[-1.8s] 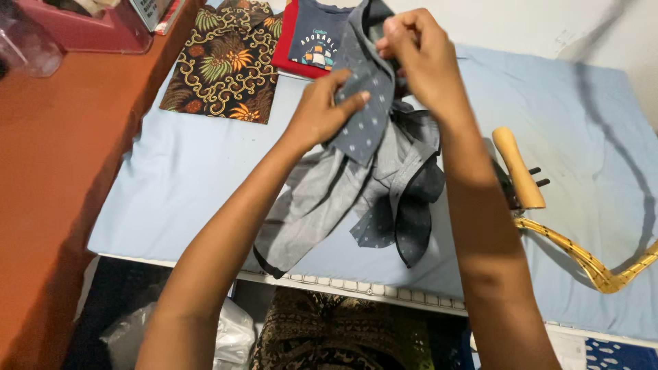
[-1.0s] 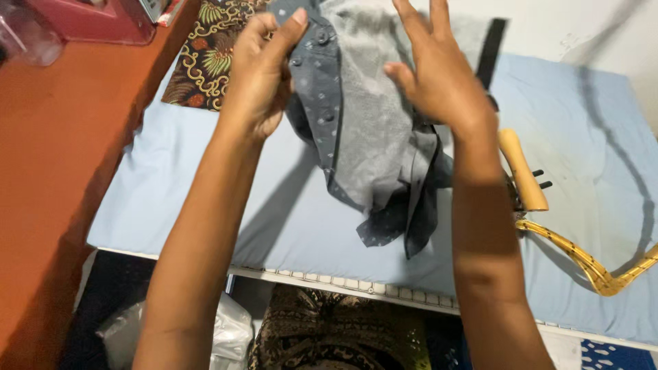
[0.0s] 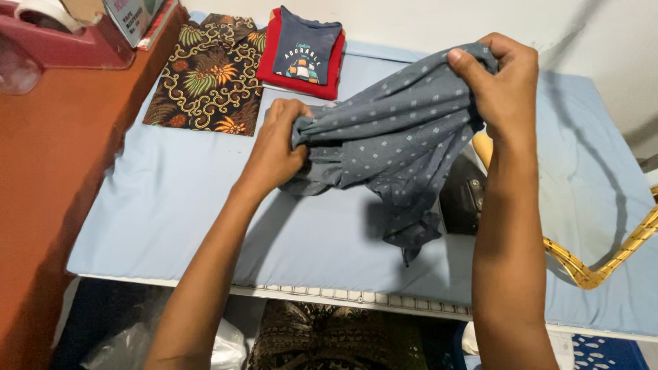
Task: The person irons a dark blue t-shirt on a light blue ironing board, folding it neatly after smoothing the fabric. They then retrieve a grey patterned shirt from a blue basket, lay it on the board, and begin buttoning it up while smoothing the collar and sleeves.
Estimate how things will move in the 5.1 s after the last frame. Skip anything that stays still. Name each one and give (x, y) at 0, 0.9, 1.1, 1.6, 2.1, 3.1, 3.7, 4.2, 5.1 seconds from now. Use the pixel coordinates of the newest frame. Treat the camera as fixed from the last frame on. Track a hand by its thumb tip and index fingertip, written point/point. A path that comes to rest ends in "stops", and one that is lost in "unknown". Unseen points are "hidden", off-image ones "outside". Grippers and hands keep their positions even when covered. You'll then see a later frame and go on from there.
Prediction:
grey patterned button-up shirt: (396, 144) (350, 167) (344, 170) (353, 162) (355, 159) (341, 166) (350, 168) (348, 184) (340, 166)
left hand: (301, 148)/(307, 117) (294, 158)/(290, 128) (292, 151)/(278, 128) (337, 161)/(335, 153) (295, 138)/(293, 134) (301, 170)/(309, 159) (331, 202)/(313, 150) (353, 167)/(342, 154) (221, 199)/(230, 187)
right hand: (447, 62)/(460, 66) (357, 142)/(357, 136) (356, 131)/(353, 127) (370, 108)/(363, 112) (389, 96)/(401, 95) (348, 130)/(353, 140) (414, 112)/(411, 120) (365, 124)/(361, 140) (305, 191)/(308, 183)

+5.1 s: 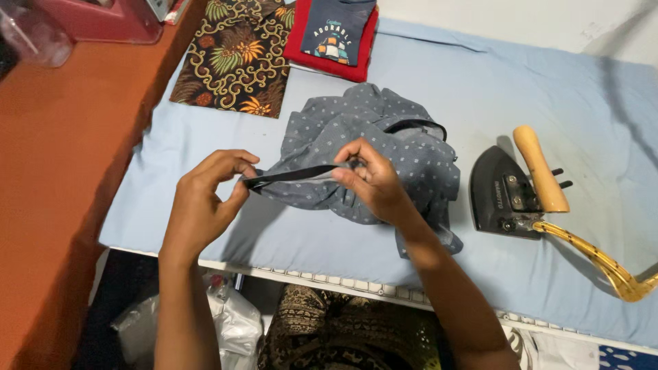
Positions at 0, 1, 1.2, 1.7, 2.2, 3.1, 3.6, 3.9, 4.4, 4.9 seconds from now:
grey patterned button-up shirt: (370, 154) (408, 34) (357, 115) (348, 167) (346, 172) (366, 168) (356, 171) (358, 176) (352, 175) (350, 174)
left hand: (247, 185)/(256, 173) (288, 14)/outside (273, 152)/(268, 97) (278, 197)/(278, 171) (313, 148)/(322, 129) (358, 95)/(364, 87) (314, 122)/(304, 80) (308, 144)/(304, 126) (293, 146)/(281, 124) (314, 143)/(309, 134)
right hand: (331, 179)/(335, 171) (548, 88)/outside (516, 179)/(477, 144) (440, 240)/(426, 209) (437, 212)/(448, 206) (514, 230)/(506, 214) (464, 248)/(465, 224) (438, 241)/(453, 218) (462, 243)/(478, 223) (333, 107)/(344, 108)

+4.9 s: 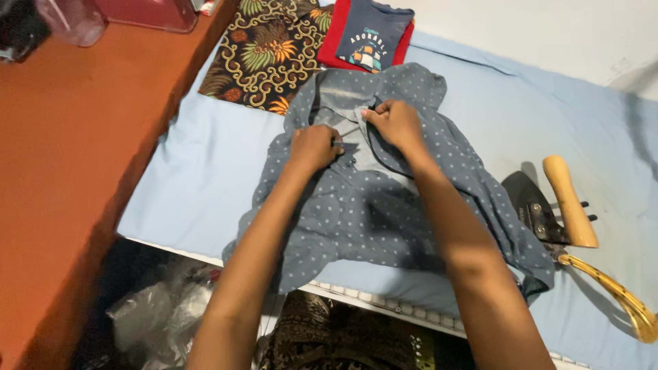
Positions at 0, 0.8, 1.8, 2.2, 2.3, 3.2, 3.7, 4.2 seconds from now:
grey patterned button-up shirt: (375, 185) (380, 195) (379, 206) (376, 205) (376, 203) stops
left hand: (343, 150)/(337, 140) (345, 160)/(332, 129) (353, 158)/(347, 155) (352, 158)/(346, 158) (351, 157)/(345, 159) (350, 156)/(344, 161) (349, 157)/(343, 160) (347, 145)/(334, 155)
right hand: (366, 117)/(377, 118) (373, 154)/(373, 145) (363, 162)/(370, 154) (359, 159)/(365, 150) (358, 159)/(365, 149) (356, 158)/(365, 152) (359, 153)/(359, 153) (353, 153)/(354, 149)

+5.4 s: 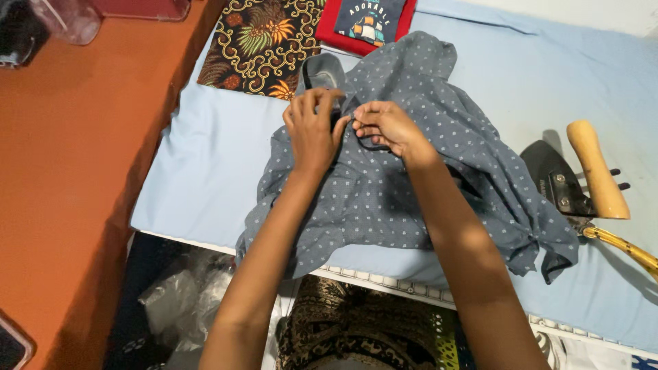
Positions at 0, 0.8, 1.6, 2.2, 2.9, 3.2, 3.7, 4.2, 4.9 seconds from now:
grey patterned button-up shirt: (386, 170) (389, 170) (385, 177) (386, 176) (381, 176) (384, 174) (385, 173) (384, 164) (362, 163)
left hand: (346, 120)/(337, 99) (348, 216)/(348, 175) (361, 160)/(353, 161) (369, 157)/(362, 153) (362, 151)/(356, 155) (361, 150)/(354, 147) (378, 216)/(369, 179) (291, 179)/(282, 149) (405, 253)/(420, 225)
right hand: (359, 114)/(357, 114) (421, 215)/(419, 191) (376, 149)/(376, 149) (376, 151)/(376, 145) (367, 156)/(370, 150) (371, 152)/(370, 148) (435, 182)/(437, 165) (506, 204)/(526, 174) (515, 140)/(521, 129)

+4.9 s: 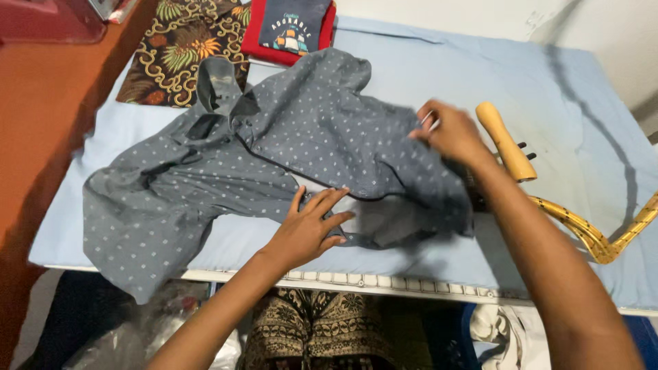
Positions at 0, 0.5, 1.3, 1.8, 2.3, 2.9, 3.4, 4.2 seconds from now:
grey patterned button-up shirt: (293, 164) (278, 162) (282, 154) (295, 126) (283, 121) (289, 112) (278, 113) (299, 94)
left hand: (342, 241)/(350, 212) (251, 197)/(239, 183) (202, 192)/(210, 181) (190, 112)/(176, 106) (179, 94)/(159, 85) (166, 87)/(154, 96) (158, 89)/(152, 101) (94, 23)/(97, 45)
right hand: (422, 132)/(425, 122) (372, 236)/(378, 205) (378, 223)/(384, 215) (426, 124)/(428, 102) (391, 159)/(387, 125) (449, 91)/(455, 80) (398, 109)/(408, 107) outside

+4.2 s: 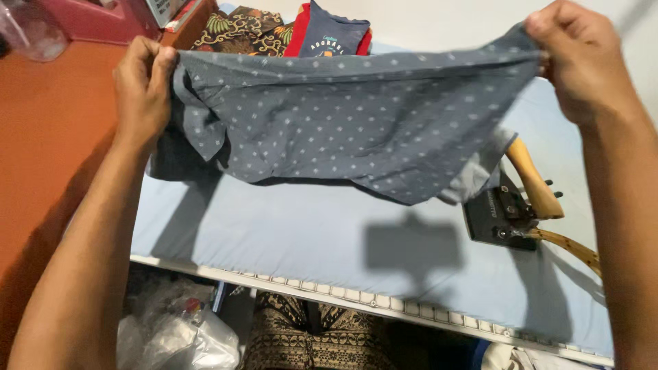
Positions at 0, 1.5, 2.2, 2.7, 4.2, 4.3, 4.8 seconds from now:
grey patterned button-up shirt: (334, 123) (322, 202) (322, 207) (316, 205) (311, 206) stops
left hand: (168, 51)/(166, 68) (316, 198)/(303, 154) (326, 204)/(327, 200) (310, 190)/(301, 180) (307, 181)/(308, 181) stops
right hand: (543, 14)/(540, 28) (402, 220)/(397, 190) (331, 167)/(329, 157) (328, 172)/(326, 164) (316, 179)/(316, 173) (316, 179)/(316, 173) (313, 185)/(314, 179)

